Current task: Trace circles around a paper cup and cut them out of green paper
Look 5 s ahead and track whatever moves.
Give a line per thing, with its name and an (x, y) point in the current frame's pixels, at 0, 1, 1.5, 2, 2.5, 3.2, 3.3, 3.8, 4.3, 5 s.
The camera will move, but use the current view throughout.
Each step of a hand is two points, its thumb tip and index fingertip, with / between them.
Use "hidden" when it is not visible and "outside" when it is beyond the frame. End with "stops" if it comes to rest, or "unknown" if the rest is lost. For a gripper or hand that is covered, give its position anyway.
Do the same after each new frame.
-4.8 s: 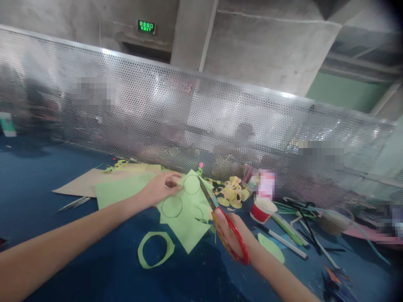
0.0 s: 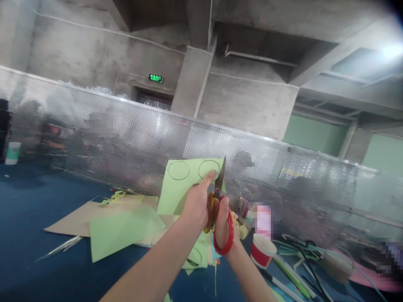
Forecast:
red and yellow scissors: (219, 200) (219, 202) (218, 201) (218, 202) (217, 202) (216, 203) (216, 203) (215, 211) (219, 251) (222, 285)
green paper sheet with two traced circles: (184, 183) (181, 179) (178, 177) (173, 170) (174, 164) (173, 157) (174, 157) (173, 171) (171, 194) (168, 234)
left hand: (214, 171)/(211, 180) (211, 171)/(207, 177) (208, 170)/(203, 177) (205, 169)/(197, 176) (201, 168)/(192, 177) (198, 167)/(190, 174) (198, 167)/(191, 173) (202, 172)/(193, 177) unknown
right hand: (218, 195)/(207, 217) (222, 194)/(212, 225) (219, 194)/(214, 222) (217, 195)/(215, 222) (216, 196)/(216, 224) (213, 196)/(218, 226) (212, 197)/(218, 227) (214, 200)/(213, 230) (219, 237)/(215, 274) (226, 275)/outside

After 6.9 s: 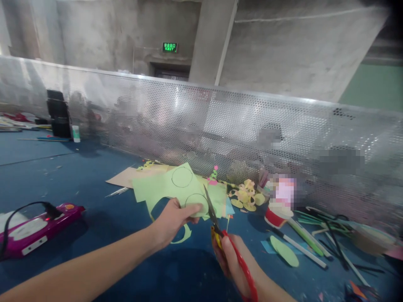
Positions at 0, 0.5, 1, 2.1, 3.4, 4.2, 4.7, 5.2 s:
red and yellow scissors: (219, 232) (217, 231) (221, 234) (212, 267) (215, 273) (217, 272) stops
green paper sheet with two traced circles: (174, 190) (173, 188) (174, 191) (163, 195) (171, 198) (172, 199) (177, 203) (179, 203)
left hand: (204, 206)/(202, 213) (201, 206)/(203, 208) (203, 204)/(203, 203) (194, 222)/(194, 229) (199, 235)/(202, 235) (199, 235)/(200, 236) (198, 234)/(198, 240) (197, 233)/(198, 241)
right hand: (219, 232)/(223, 261) (219, 234)/(222, 257) (219, 230)/(225, 261) (212, 264)/outside (213, 279)/outside (219, 278)/outside (215, 271)/outside (215, 272)/outside

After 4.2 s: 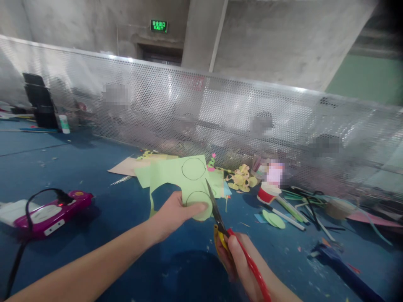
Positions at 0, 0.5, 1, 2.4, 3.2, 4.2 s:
green paper sheet with two traced circles: (182, 179) (187, 182) (188, 182) (190, 182) (194, 181) (201, 183)
left hand: (209, 206)/(208, 207) (208, 205)/(206, 210) (207, 204)/(206, 211) (204, 203)/(203, 207) (201, 192)/(203, 193) (209, 202)/(206, 207)
right hand: (227, 234)/(226, 265) (224, 229)/(233, 265) (224, 229)/(233, 265) (221, 228)/(234, 257) (220, 225)/(234, 252) (226, 233)/(221, 261)

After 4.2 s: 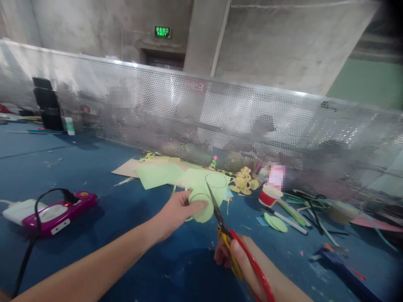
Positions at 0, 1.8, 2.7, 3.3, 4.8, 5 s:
green paper sheet with two traced circles: (203, 185) (207, 186) (207, 186) (209, 188) (215, 192) (218, 192)
right hand: (228, 234)/(223, 262) (230, 236)/(226, 256) (230, 233)/(233, 261) (228, 233)/(239, 263) (225, 232)/(241, 259) (225, 231)/(243, 260)

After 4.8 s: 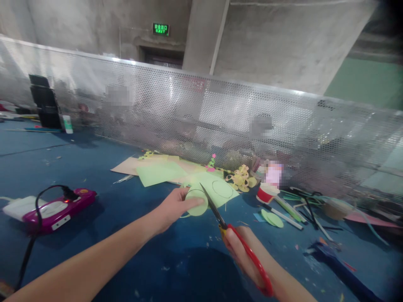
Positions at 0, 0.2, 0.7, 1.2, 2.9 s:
green paper sheet with two traced circles: (213, 188) (216, 188) (221, 188) (221, 188) (234, 202)
right hand: (222, 226)/(237, 251) (222, 224)/(239, 252) (222, 222)/(238, 252) (224, 221)/(237, 252) (228, 226)/(228, 263)

